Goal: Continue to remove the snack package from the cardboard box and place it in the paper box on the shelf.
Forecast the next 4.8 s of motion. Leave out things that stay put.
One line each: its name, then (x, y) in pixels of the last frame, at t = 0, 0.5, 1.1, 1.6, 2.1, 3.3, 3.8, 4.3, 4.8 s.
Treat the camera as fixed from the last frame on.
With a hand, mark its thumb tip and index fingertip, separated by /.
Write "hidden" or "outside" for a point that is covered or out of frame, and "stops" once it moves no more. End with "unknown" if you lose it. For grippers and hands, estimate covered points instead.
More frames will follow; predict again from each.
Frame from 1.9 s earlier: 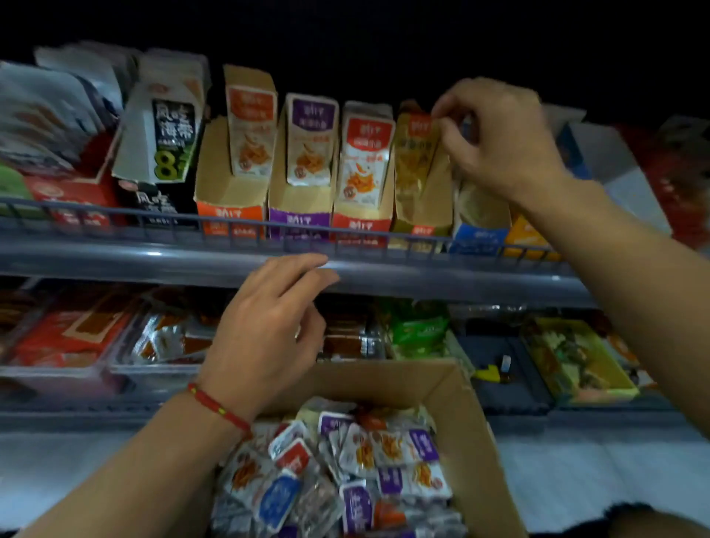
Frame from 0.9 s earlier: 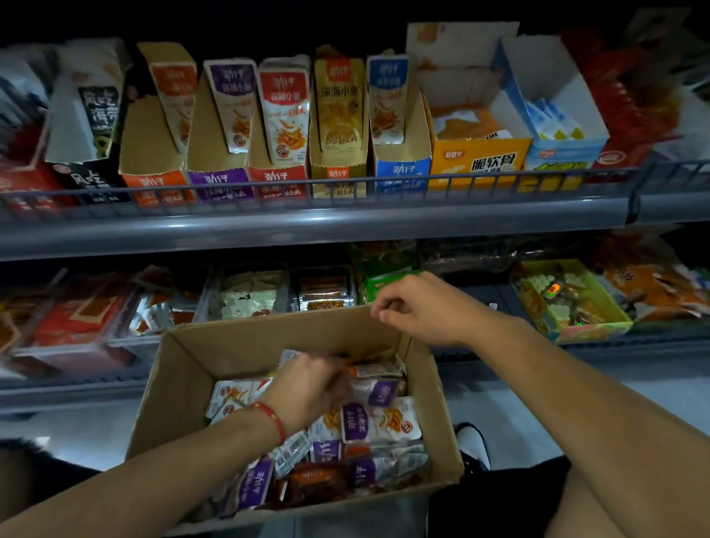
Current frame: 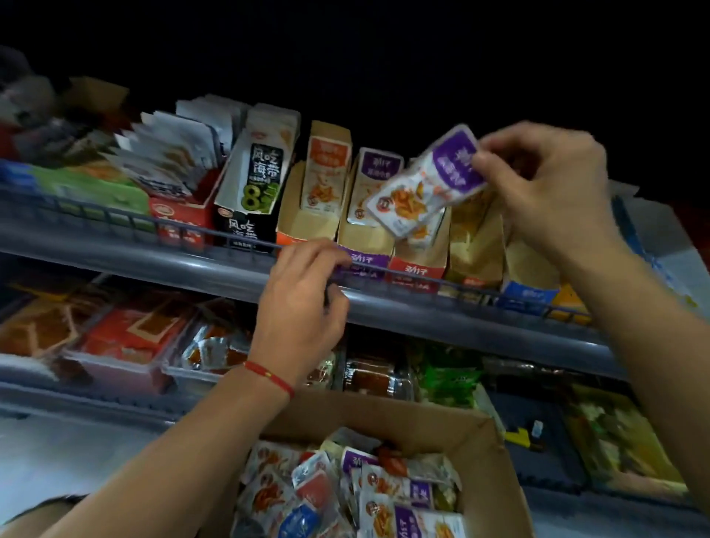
purple and white snack packet: (426, 183) (372, 185) (373, 190) (371, 189) (372, 196) (372, 196) (372, 196) (372, 196) hidden
purple and white snack packet: (428, 525) (428, 525) (428, 525) (428, 525) (428, 525) (395, 390) (393, 157) (372, 200) (375, 193)
left hand: (333, 286)/(347, 262) (346, 303)/(367, 243) (350, 306)/(369, 244) (352, 307)/(373, 247) (373, 459)/(380, 453) (375, 311)/(378, 310) (343, 294)/(362, 248) (350, 300)/(366, 252) (351, 300)/(368, 250)
right hand: (478, 154)/(477, 142) (388, 150)/(383, 147) (392, 154)/(395, 147) (394, 142)/(395, 138) (437, 429)/(439, 437) (448, 363)/(446, 361) (419, 122)/(419, 110) (386, 166)/(389, 160) (394, 162)/(392, 154)

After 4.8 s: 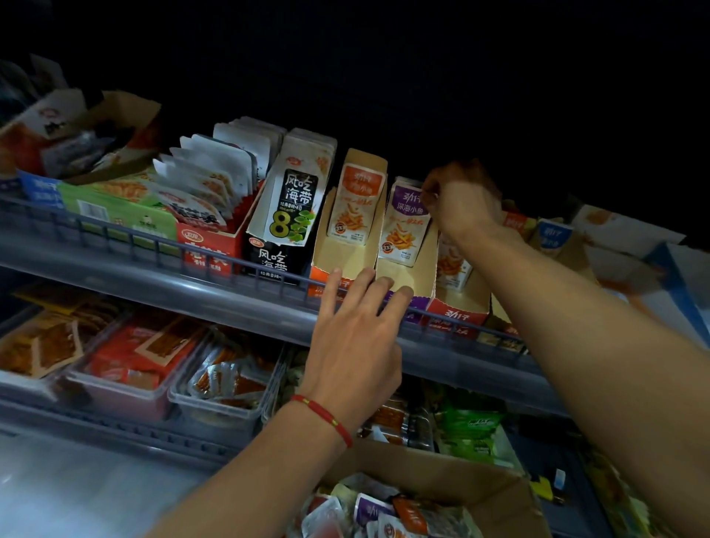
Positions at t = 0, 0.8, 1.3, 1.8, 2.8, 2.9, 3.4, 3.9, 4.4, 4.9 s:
purple and white snack packet: (405, 223) (395, 207) (395, 207) (395, 207) (395, 207) (395, 207) hidden hidden hidden hidden
purple and white snack packet: outside outside outside (457, 493) (423, 212) (415, 217) (403, 226) (406, 224) stops
left hand: (386, 344)/(405, 291) (388, 433)/(407, 415) outside/(401, 531) (438, 509)/(436, 498) (378, 358)/(407, 303) (380, 359)/(409, 303) (384, 353)/(414, 290) (384, 350)/(413, 289) (401, 406)/(426, 375) outside
right hand: (431, 195)/(429, 186) (469, 330)/(457, 320) (492, 510)/(475, 491) (503, 495)/(495, 487) (458, 170)/(454, 165) (442, 177)/(438, 171) (417, 193)/(416, 191) (422, 192)/(421, 181) (503, 343)/(492, 328) (505, 478)/(493, 476)

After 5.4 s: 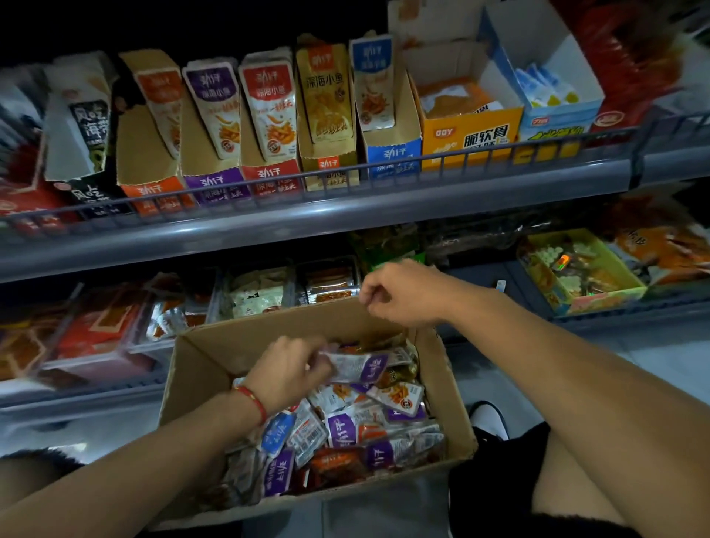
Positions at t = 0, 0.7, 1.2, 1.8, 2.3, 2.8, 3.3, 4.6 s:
purple and white snack packet: (355, 367) (304, 253) (247, 180) (211, 109) (226, 119) (210, 115) (214, 123) (214, 123)
orange and white snack packet: (372, 358) (372, 358) (372, 358) (372, 358) (372, 358) (372, 358) (372, 358) (315, 272)
left hand: (329, 359)/(325, 366) (267, 265)/(281, 253) (188, 205)/(201, 201) (212, 225)/(213, 177) (214, 225)/(215, 177) (211, 230)/(212, 183) (307, 346)/(322, 338) (289, 270)/(285, 259)
right hand: (370, 304)/(359, 301) (352, 241)/(324, 242) (250, 143)/(254, 149) (192, 65)/(193, 60) (208, 74)/(206, 63) (206, 76)/(203, 56) (345, 263)/(343, 258) (313, 263)/(313, 245)

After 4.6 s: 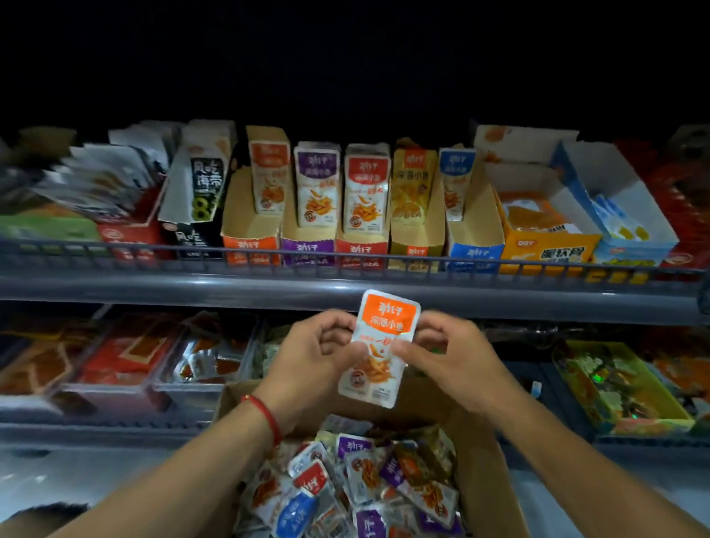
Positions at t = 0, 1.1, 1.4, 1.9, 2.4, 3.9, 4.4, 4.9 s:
orange and white snack packet: (379, 348) (266, 181) stops
purple and white snack packet: (423, 491) (423, 491) (423, 491) (423, 491) (423, 491) (386, 440) (337, 337) (305, 161)
left hand: (366, 346)/(364, 334) (265, 269)/(270, 237) (265, 269)/(268, 237) (266, 265)/(269, 230) (289, 318)/(298, 302) (379, 420)/(370, 413) (291, 272)/(294, 271) (289, 298)/(294, 239)
right hand: (394, 346)/(394, 326) (269, 154)/(261, 153) (284, 140)/(282, 129) (287, 151)/(280, 145) (334, 246)/(335, 248) (403, 405)/(389, 384) (368, 299)/(361, 302) (319, 122)/(320, 116)

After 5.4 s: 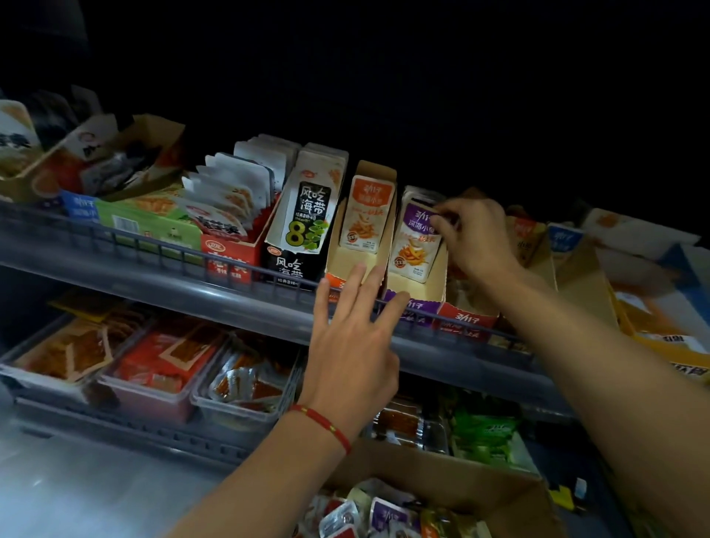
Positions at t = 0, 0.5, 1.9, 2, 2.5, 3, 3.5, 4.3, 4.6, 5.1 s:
gold snack packet: hidden hidden outside outside (496, 496) (486, 423) (549, 233) (515, 253) stops
left hand: (386, 352)/(403, 292) (385, 351)/(403, 292) (435, 513)/(437, 505) (443, 515)/(451, 503) (478, 474)/(490, 436) (468, 413)/(479, 394) (401, 352)/(423, 302) (399, 358)/(426, 301) (415, 367)/(440, 325) outside
right hand: (432, 218)/(433, 207) (435, 215)/(443, 191) (530, 460)/(523, 463) (529, 463)/(521, 464) (516, 491)/(498, 449) (536, 399)/(530, 386) (592, 205)/(587, 190) (531, 236)/(534, 216) (551, 243)/(559, 225) (580, 417)/(574, 405)

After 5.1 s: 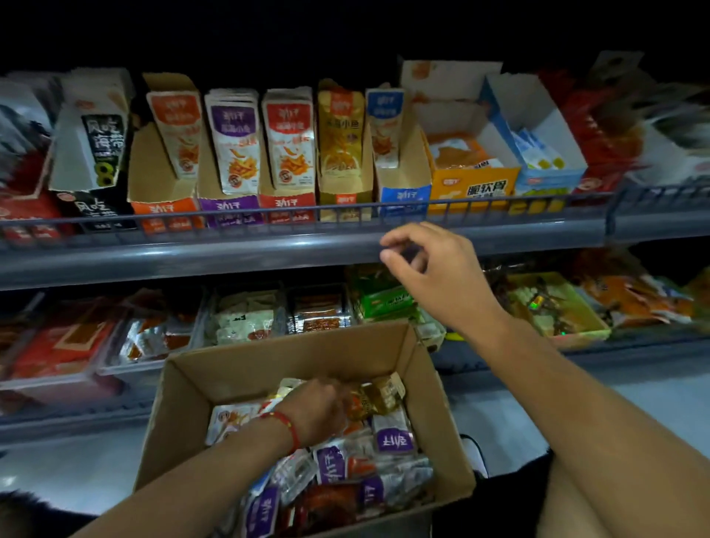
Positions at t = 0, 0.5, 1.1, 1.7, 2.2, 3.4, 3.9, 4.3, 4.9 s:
gold snack packet: (380, 395) (379, 392) (353, 317) (324, 295) (348, 63) (345, 133) stops
orange and white snack packet: hidden hidden hidden hidden hidden hidden (325, 450) (363, 457) (332, 404)
left hand: (345, 412)/(346, 409) (364, 395)/(367, 392) (332, 296)/(329, 284) (306, 274)/(305, 244) (242, 258)/(245, 213) (244, 260)/(243, 205) (268, 297)/(286, 275) (354, 487)/(348, 469) (318, 352)/(316, 359)
right hand: (386, 252)/(383, 245) (401, 273)/(393, 273) (358, 317)/(361, 318) (326, 257)/(317, 249) (369, 14)/(368, 4) (354, 103)/(346, 85) (359, 162)/(359, 153) (381, 318)/(370, 314) (366, 358)/(356, 348)

